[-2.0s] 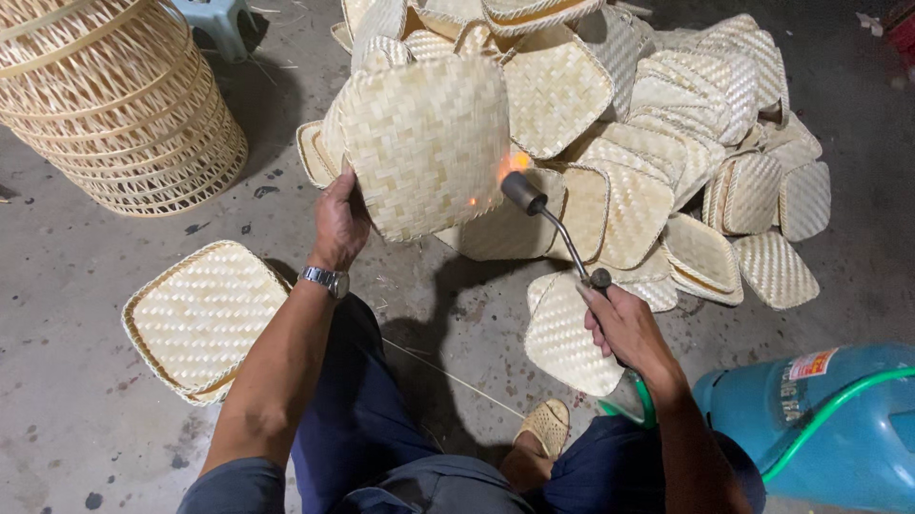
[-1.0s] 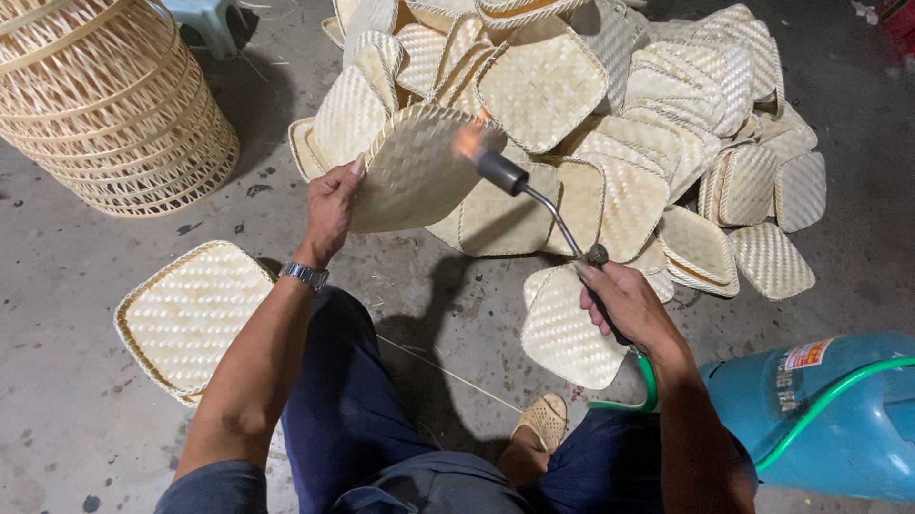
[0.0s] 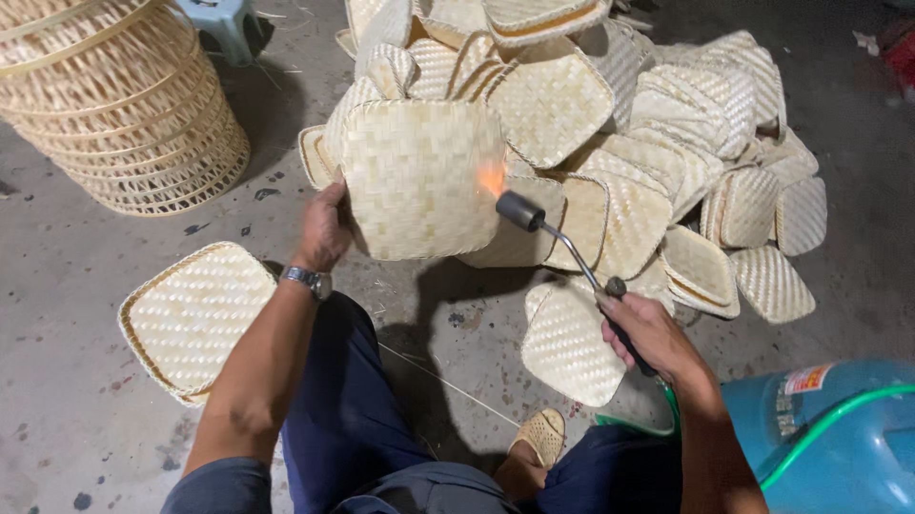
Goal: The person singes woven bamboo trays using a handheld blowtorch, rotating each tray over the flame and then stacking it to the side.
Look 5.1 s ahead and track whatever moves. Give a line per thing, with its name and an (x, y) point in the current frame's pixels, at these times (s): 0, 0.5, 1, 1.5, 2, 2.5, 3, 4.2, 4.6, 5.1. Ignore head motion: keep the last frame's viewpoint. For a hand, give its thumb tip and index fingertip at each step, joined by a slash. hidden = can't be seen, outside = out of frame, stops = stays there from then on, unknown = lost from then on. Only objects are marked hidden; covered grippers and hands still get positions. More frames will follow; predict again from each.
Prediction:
handheld gas blowtorch: (582, 266) (545, 236) (585, 235) (613, 220) (597, 226) (606, 227) (687, 240) (774, 291) (798, 302) (763, 292)
woven bamboo tray: (423, 178) (438, 177) (395, 152) (179, 253) (213, 298) (226, 293) (186, 306) stops
woven bamboo tray: (575, 346) (575, 346) (575, 346) (575, 346) (575, 346) (575, 346) (575, 346) (575, 346) (578, 336) (565, 301)
woven bamboo tray: (545, 303) (545, 303) (545, 303) (545, 303) (545, 303) (545, 303) (545, 303) (545, 303) (545, 303) (583, 274)
left hand: (341, 174)/(360, 170) (370, 197)/(390, 187) (317, 176)/(337, 169) (222, 296)/(223, 297) (241, 348)/(246, 335) (254, 345)/(251, 332) (383, 329)/(363, 267) (576, 292)/(559, 261) (570, 315)/(543, 277) (546, 297)/(543, 262)
right hand: (607, 300)/(609, 330) (566, 265)/(571, 296) (609, 282)/(609, 305) (628, 268)/(627, 286) (610, 271)/(612, 286) (622, 275)/(619, 287) (682, 279)/(668, 294) (756, 328)/(738, 325) (776, 341)/(756, 335) (749, 332)/(727, 334)

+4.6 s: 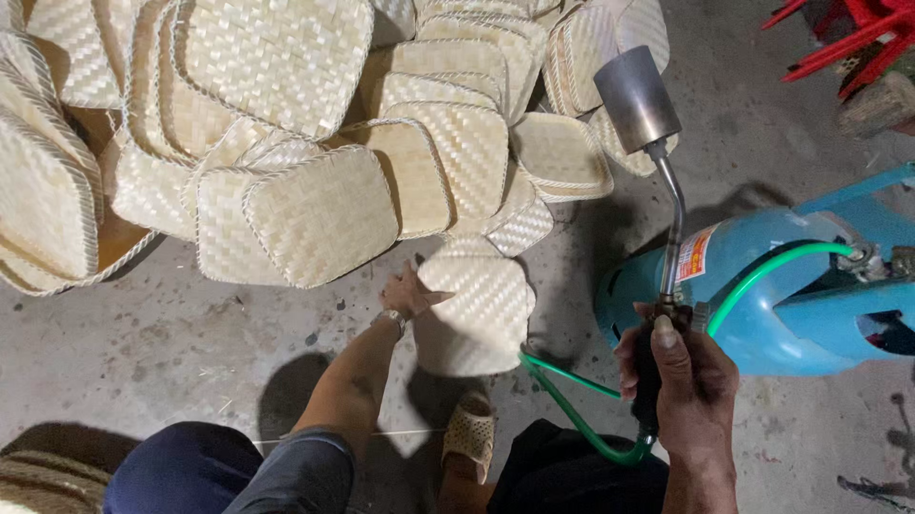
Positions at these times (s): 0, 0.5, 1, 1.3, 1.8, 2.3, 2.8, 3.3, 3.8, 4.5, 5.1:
handheld gas blowtorch: (672, 254) (628, 263) (547, 265) (469, 275) (315, 371) (341, 351) (399, 342) (411, 332) (320, 355) (375, 335) (356, 376)
woven bamboo tray: (472, 314) (430, 311) (328, 330) (251, 328) (92, 364) (32, 395) (64, 376) (3, 338) (75, 347) outside outside
woven bamboo tray: (469, 253) (443, 247) (291, 263) (330, 317) (236, 415) stops
left hand: (452, 298)/(408, 263) (408, 313)/(384, 273) (295, 327)/(284, 310) (190, 349)/(180, 331) (25, 396)/(52, 374) outside outside outside outside outside outside
right hand: (663, 325)/(639, 312) (629, 332)/(606, 332) (558, 332)/(546, 360) (497, 335)/(501, 356) (384, 421)/(408, 431) (398, 410)/(432, 421) (452, 399)/(487, 420) (467, 390)/(499, 411) (375, 408)/(407, 420) (430, 388)/(461, 405) (417, 412)/(443, 427)

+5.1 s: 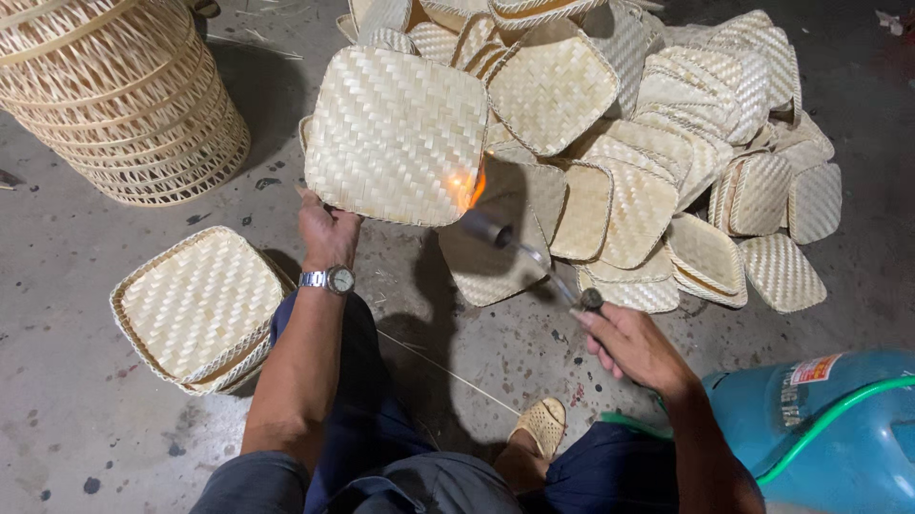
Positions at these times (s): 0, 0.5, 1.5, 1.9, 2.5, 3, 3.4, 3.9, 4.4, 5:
handheld gas blowtorch: (555, 277) (545, 269) (551, 252) (554, 254) (553, 191) (675, 177) (669, 215) (584, 246) (549, 265) (581, 240)
woven bamboo tray: (396, 137) (411, 143) (443, 167) (455, 191) (512, 267) (543, 225) (502, 195) (433, 161) (421, 128) (427, 145)
left hand: (311, 183)/(329, 163) (317, 178)/(329, 161) (366, 166)/(378, 170) (396, 171)/(409, 168) (515, 224)/(512, 205) (420, 250)/(448, 248) (394, 219)/(409, 216) (348, 203)/(359, 200) (328, 181)/(344, 174) (327, 177)/(346, 178)
right hand: (587, 313)/(591, 340) (574, 310)/(579, 334) (571, 298)/(575, 323) (584, 293)/(581, 312) (543, 256)/(557, 245) (646, 234)/(654, 234) (650, 250)/(646, 264) (595, 299)/(591, 311) (559, 316)/(564, 334) (592, 280)/(595, 302)

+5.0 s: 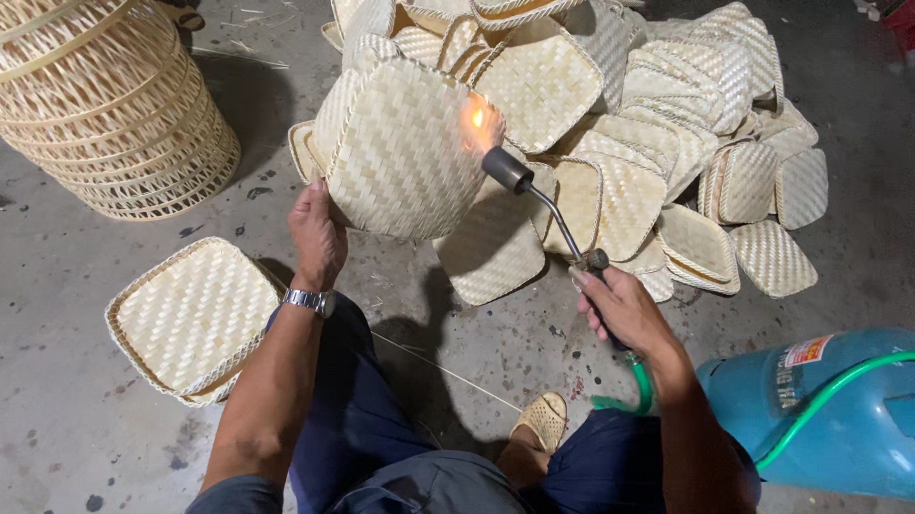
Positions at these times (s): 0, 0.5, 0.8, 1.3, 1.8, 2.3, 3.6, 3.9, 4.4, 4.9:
handheld gas blowtorch: (568, 237) (573, 236) (575, 230) (539, 273) (564, 248) (574, 251) (622, 191) (611, 198) (537, 240) (532, 241)
woven bamboo tray: (412, 150) (440, 182) (461, 198) (459, 165) (451, 162) (417, 159) (488, 218) (503, 280) (475, 253) (464, 216)
left hand: (314, 185)/(333, 186) (368, 193)/(381, 200) (400, 197)/(411, 207) (391, 179)/(398, 188) (390, 179)/(400, 177) (412, 209)/(413, 197) (491, 325)/(506, 298) (420, 234)/(398, 199) (423, 241)/(434, 246) (411, 233)/(418, 224)
right hand: (580, 275)/(584, 297) (584, 266)/(587, 288) (581, 264)/(585, 288) (560, 304)/(569, 324) (567, 282)/(575, 301) (591, 289)/(598, 315) (572, 233)/(587, 246) (587, 254)/(602, 262) (554, 279)/(557, 299) (542, 278)/(545, 299)

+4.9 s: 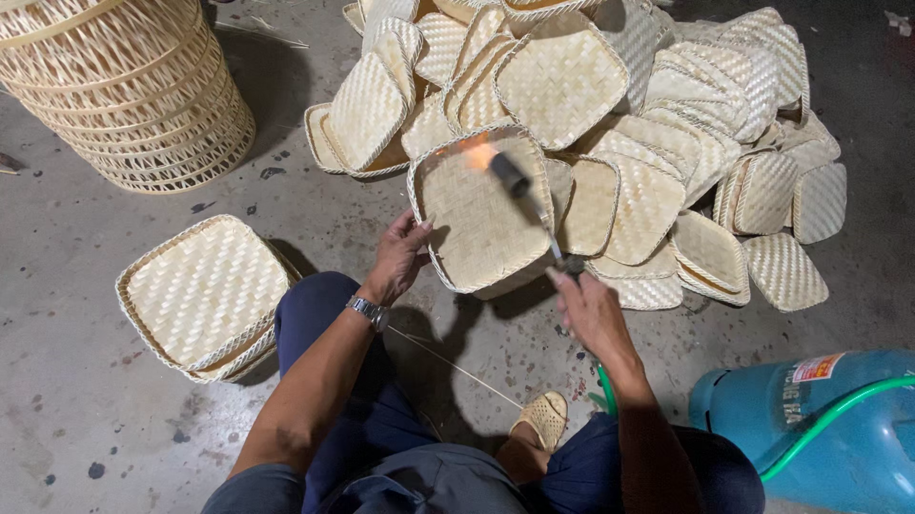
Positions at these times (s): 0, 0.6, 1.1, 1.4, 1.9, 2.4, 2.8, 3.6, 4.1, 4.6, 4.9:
handheld gas blowtorch: (550, 238) (520, 269) (520, 280) (540, 271) (581, 258) (596, 241) (594, 240) (633, 183) (724, 215) (682, 215) (653, 234)
woven bamboo tray: (482, 208) (454, 159) (408, 129) (415, 134) (431, 155) (450, 182) (467, 211) (544, 271) (595, 257) (548, 232) (474, 171)
left hand: (427, 222)/(434, 213) (402, 207)/(404, 193) (363, 191)/(360, 172) (365, 193)/(363, 173) (370, 188)/(371, 171) (376, 179)/(380, 175) (401, 176)/(410, 176) (381, 113)/(438, 97) (337, 143)/(390, 118) (480, 285)/(480, 263) (436, 232)/(421, 207)
right hand: (557, 276)/(559, 298) (539, 302)/(555, 330) (543, 315)/(557, 334) (556, 302)/(569, 324) (591, 289)/(600, 313) (605, 275)/(610, 306) (606, 273)/(612, 305) (616, 247)/(636, 251) (680, 262)/(697, 261) (639, 251)/(655, 257) (662, 276)/(653, 286)

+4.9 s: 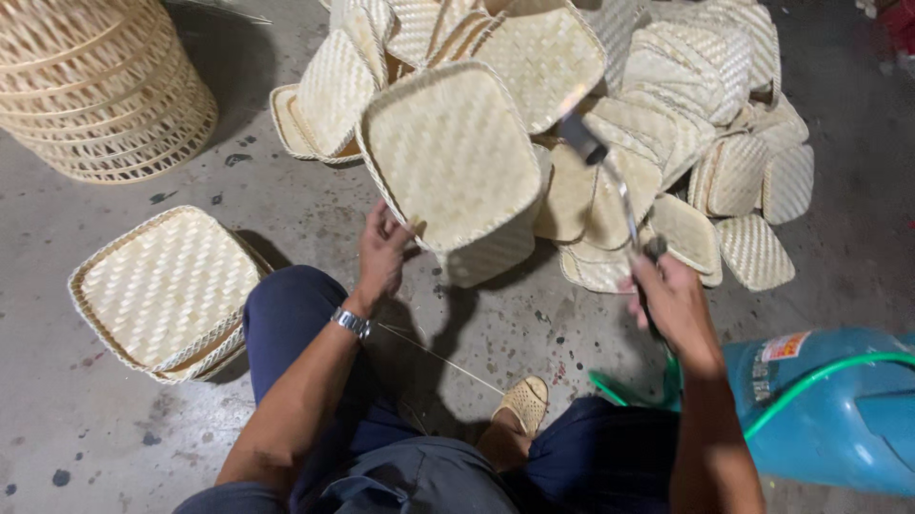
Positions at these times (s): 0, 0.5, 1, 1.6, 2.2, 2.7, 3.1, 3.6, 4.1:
handheld gas blowtorch: (629, 217) (574, 220) (568, 210) (547, 254) (615, 181) (594, 201) (594, 209) (604, 203) (607, 205)
woven bamboo tray: (449, 156) (437, 148) (455, 173) (437, 149) (264, 119) (159, 273) (177, 278) (182, 267) (163, 278)
left hand: (411, 219)/(395, 194) (392, 217)/(376, 187) (409, 228)/(395, 197) (390, 209)/(374, 175) (230, 199)/(214, 169) (116, 345)/(116, 331) (118, 347)/(120, 341) (123, 327)/(129, 328) (261, 288)/(224, 250)
right hand: (637, 260)/(629, 269) (582, 259)/(577, 276) (572, 245)/(564, 257) (564, 286)/(569, 310) (617, 226)/(618, 248) (600, 241)/(605, 261) (599, 248)/(605, 263) (611, 243)/(616, 260) (613, 248)/(619, 265)

